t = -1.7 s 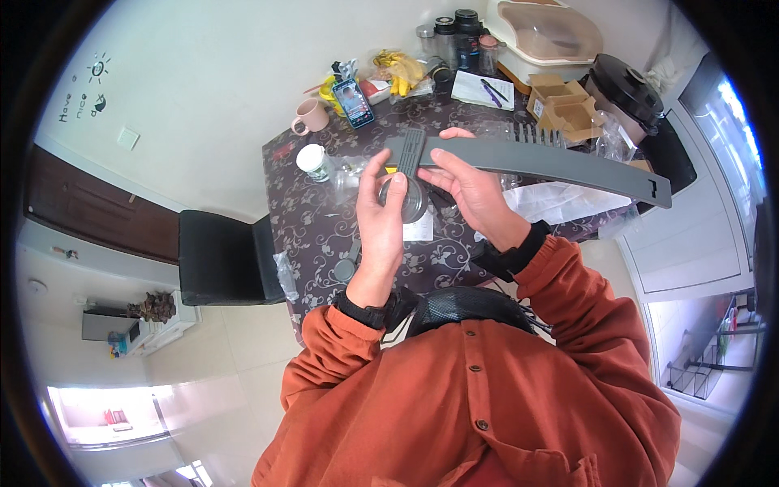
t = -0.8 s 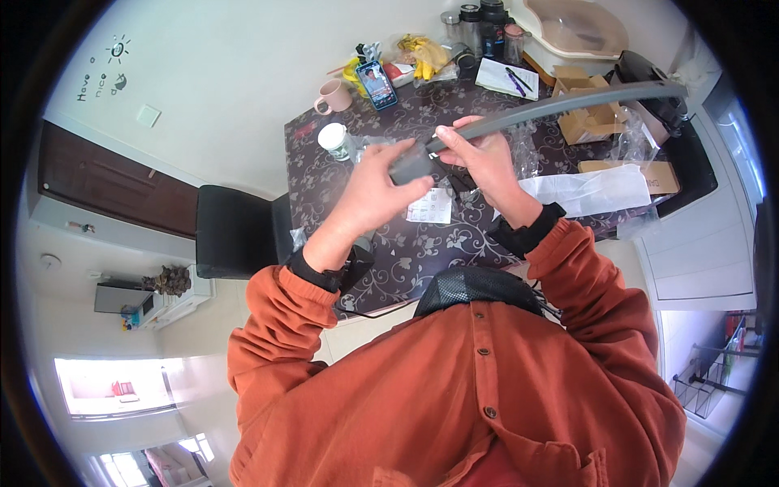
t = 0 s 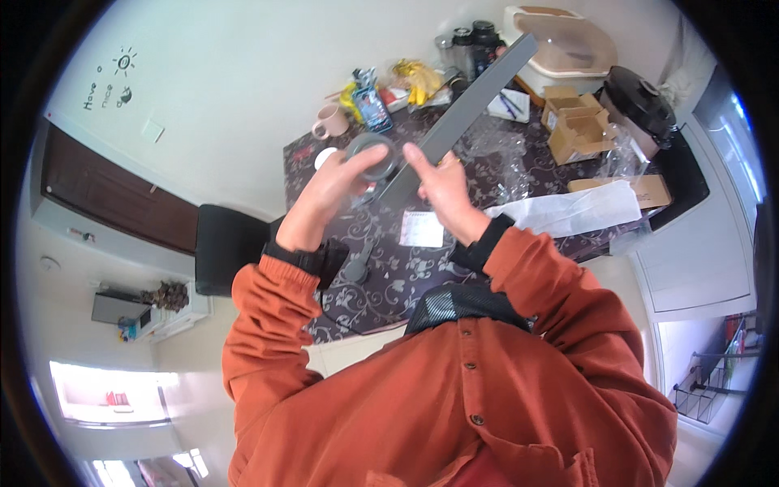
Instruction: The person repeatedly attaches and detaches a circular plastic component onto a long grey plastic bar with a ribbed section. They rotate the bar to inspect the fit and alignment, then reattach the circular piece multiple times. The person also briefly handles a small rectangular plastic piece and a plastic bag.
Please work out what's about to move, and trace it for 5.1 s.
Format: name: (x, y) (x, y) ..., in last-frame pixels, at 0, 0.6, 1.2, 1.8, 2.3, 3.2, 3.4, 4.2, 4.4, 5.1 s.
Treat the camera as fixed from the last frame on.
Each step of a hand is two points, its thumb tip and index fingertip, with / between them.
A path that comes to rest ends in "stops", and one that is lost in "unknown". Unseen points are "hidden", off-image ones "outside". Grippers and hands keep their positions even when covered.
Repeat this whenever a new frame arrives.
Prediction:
long grey plastic bar with hooks: (460, 117) (452, 109) (462, 116) (485, 120) (477, 138) (480, 112) (491, 117) (513, 124) (519, 125) (539, 143)
round grey suction mount with arm: (371, 156) (364, 138) (360, 137) (367, 137) (405, 145) (444, 183) (427, 170) (415, 190) (412, 198) (418, 206)
left hand: (382, 143)/(383, 163) (369, 145)/(382, 146) (366, 138)/(377, 142) (389, 157)/(388, 145) (409, 169)/(398, 150) (427, 182)/(425, 160) (423, 179)/(417, 160) (432, 198)/(414, 167) (429, 203)/(413, 175) (414, 209)/(409, 185)
right hand: (407, 145)/(416, 158) (409, 136)/(415, 138) (416, 140)/(419, 139) (417, 153)/(419, 148) (424, 165)/(411, 151) (450, 170)/(430, 150) (441, 168)/(430, 151) (440, 165)/(448, 152) (440, 171)/(449, 152) (437, 173)/(452, 149)

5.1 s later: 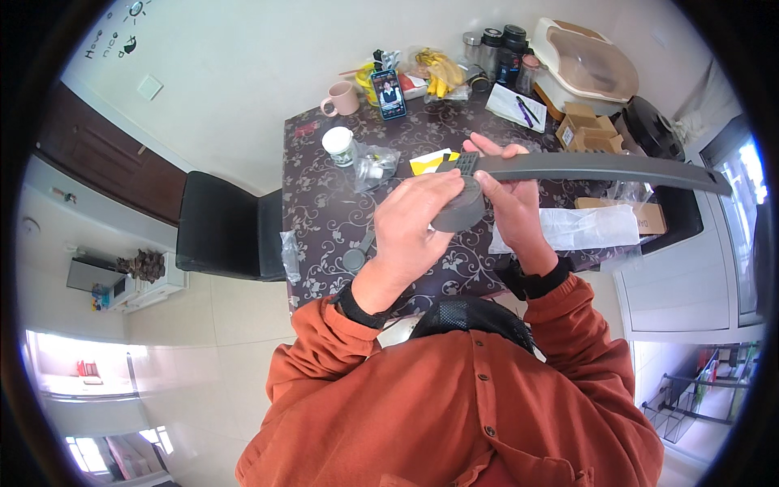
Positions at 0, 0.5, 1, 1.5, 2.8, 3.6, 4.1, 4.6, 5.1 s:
long grey plastic bar with hooks: (587, 166) (590, 161) (586, 156) (590, 176) (591, 172) (577, 169) (576, 172) (598, 172) (601, 157)
left hand: (452, 208)/(457, 182) (454, 206)/(457, 178) (444, 208)/(450, 181) (445, 211)/(450, 185) (436, 218)/(448, 193) (436, 215)/(448, 192) (426, 221)/(439, 194) (442, 210)/(447, 173) (447, 210)/(444, 175)
right hand: (480, 173)/(498, 152) (477, 173)/(499, 147) (481, 169)/(497, 146) (482, 172)/(497, 150) (482, 167)/(499, 147) (497, 167)/(509, 151) (491, 169)/(500, 149) (484, 167)/(495, 145) (492, 163)/(501, 144)

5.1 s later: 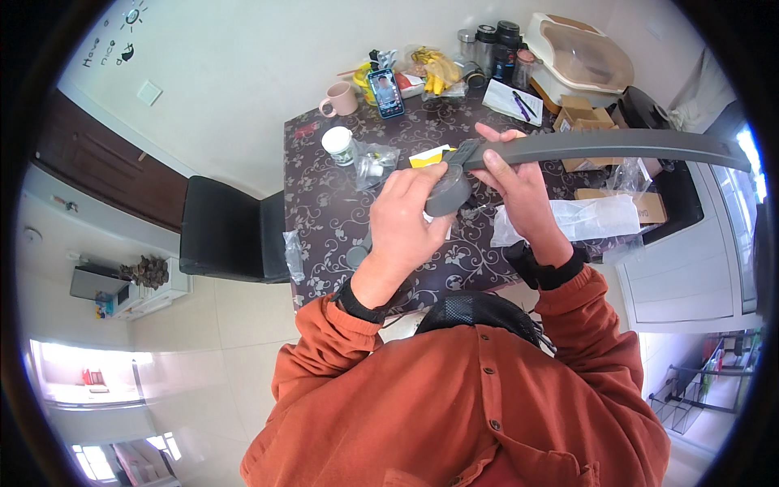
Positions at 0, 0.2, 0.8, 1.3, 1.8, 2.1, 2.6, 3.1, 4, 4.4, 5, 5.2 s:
long grey plastic bar with hooks: (596, 144) (600, 153) (583, 147) (545, 139) (492, 125) (483, 137) (486, 167) (483, 164) (505, 153) (516, 156) (517, 164) (523, 168)
round grey suction mount with arm: (447, 191) (450, 190) (454, 192) (455, 194) (369, 149) (344, 147) (355, 143) (351, 141) (385, 111) (398, 109) (418, 105) (440, 98)
round grey suction mount with arm: (355, 256) (355, 256) (355, 256) (355, 256) (355, 256) (355, 256) (355, 256) (355, 256) (363, 253) (347, 249) (390, 229) (493, 214)
left hand: (447, 201)/(443, 167) (451, 198)/(447, 164) (440, 194)/(446, 164) (445, 190)/(455, 158) (402, 181)/(400, 175) (380, 186)/(384, 183) (378, 183)/(376, 177) (377, 192)/(378, 179) (378, 258)/(361, 238) (338, 235)/(353, 237) (366, 196)/(391, 192) (480, 241)/(455, 176)
right hand: (490, 154)/(498, 135) (488, 153)/(498, 134) (494, 152)/(494, 138) (481, 156)/(470, 153) (517, 176)/(501, 188) (588, 155)/(569, 153) (599, 152)/(574, 134) (590, 154)/(568, 139) (600, 168)/(580, 151) (601, 173)/(584, 158) (569, 185)/(560, 164) (555, 200)/(550, 177)

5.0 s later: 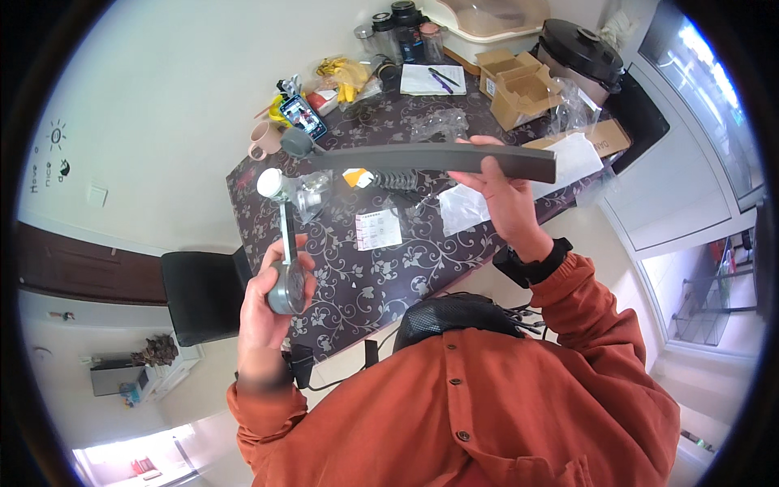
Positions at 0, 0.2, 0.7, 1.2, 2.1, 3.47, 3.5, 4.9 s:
long grey plastic bar with hooks: (420, 157) (421, 162) (418, 175) (408, 167) (391, 179) (397, 177) (396, 177) (370, 205)
round grey suction mount with arm: (297, 142) (304, 132) (334, 119) (348, 122) (341, 155) (336, 154) (341, 155) (212, 279)
round grey suction mount with arm: (286, 289) (322, 265) (394, 241) (409, 244) (423, 221) (417, 228) (413, 226) (406, 120)
left hand: (266, 259)/(300, 237) (355, 283)/(330, 213) (423, 259)/(417, 202) (407, 251)/(433, 210) (366, 257)/(415, 215) (353, 275)/(397, 230) (348, 275)/(393, 229) (363, 219)/(361, 194)
right hand: (486, 158)/(470, 138) (470, 182)/(456, 159) (449, 236)/(442, 207) (432, 230)/(425, 203) (415, 225)/(413, 197) (429, 206)/(426, 197) (428, 206)/(425, 198) (442, 171)/(423, 156)

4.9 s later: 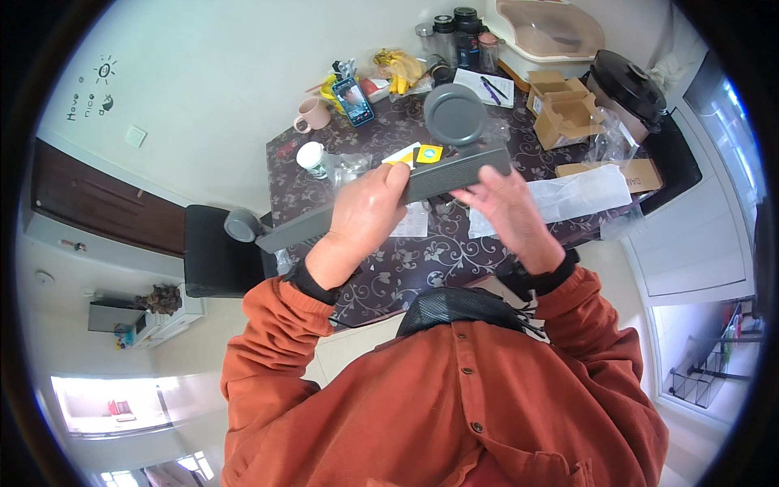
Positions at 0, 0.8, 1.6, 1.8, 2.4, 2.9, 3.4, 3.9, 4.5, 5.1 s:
long grey plastic bar with hooks: (408, 187) (363, 204) (412, 185) (411, 180) (409, 175) (446, 179) (464, 172) (457, 193) (474, 213) (462, 190)
round grey suction mount with arm: (242, 225) (238, 200) (257, 168) (260, 160) (242, 166) (234, 189) (264, 205) (308, 257) (324, 302) (310, 215)
round grey suction mount with arm: (455, 116) (493, 132) (539, 124) (542, 121) (558, 121) (588, 131) (604, 132) (667, 172) (662, 168) (612, 151)
left hand: (397, 201)/(400, 176) (411, 216)/(420, 186) (278, 165)/(242, 140) (284, 163)/(248, 136) (249, 150)/(243, 151) (226, 170)/(241, 174) (252, 192)/(270, 187) (336, 265)/(309, 236) (334, 292)/(319, 283) (340, 278)/(316, 286)
right hand: (480, 168)/(464, 152) (488, 169)/(474, 158) (528, 162)/(515, 147) (531, 157)/(518, 141) (547, 157)/(534, 141) (575, 167)/(566, 149) (590, 166)/(583, 146) (638, 193)/(633, 164) (642, 169)/(627, 131) (570, 114)/(544, 94)

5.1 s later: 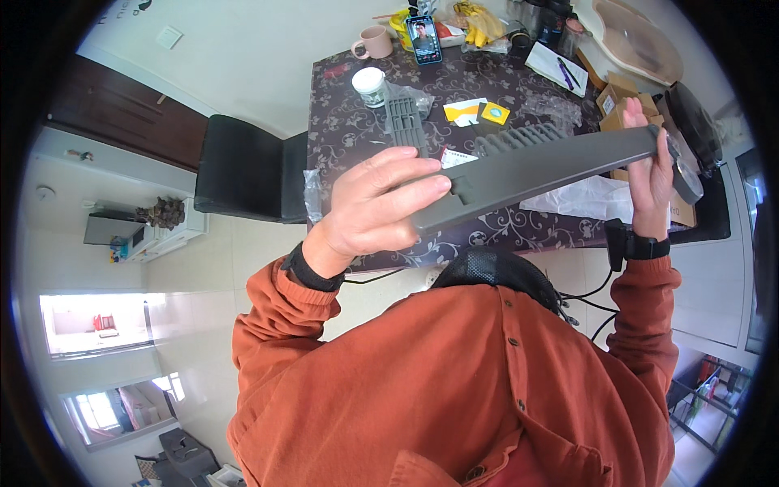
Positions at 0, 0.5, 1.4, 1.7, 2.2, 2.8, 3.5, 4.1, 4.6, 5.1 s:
long grey plastic bar with hooks: (566, 161) (553, 149) (573, 136) (577, 128) (583, 128) (591, 135) (573, 136) (603, 128) (617, 131) (619, 126)
round grey suction mount with arm: (405, 131) (422, 130) (390, 138) (448, 178) (466, 192) (475, 192) (453, 212) (474, 222) (492, 219) (476, 225)
round grey suction mount with arm: (685, 180) (671, 159) (708, 184) (713, 196) (722, 198) (717, 198) (694, 173) hidden hidden hidden
left hand: (421, 215)/(391, 218) (434, 207)/(421, 204) (399, 128)/(378, 124) (454, 185)/(449, 148) (465, 199)/(469, 167) (465, 203)/(476, 167) (457, 186)/(470, 153) (472, 192)/(485, 150) (470, 183)/(479, 163) (486, 189)/(486, 162)
right hand: (661, 132)/(640, 103) (620, 105)/(621, 117) (642, 114)/(636, 124) (649, 110)/(640, 120) (659, 107)/(651, 118) (652, 115)/(644, 124) (631, 108)/(625, 117) (620, 97)/(612, 122) (642, 97)/(631, 119) (635, 97)/(628, 120)

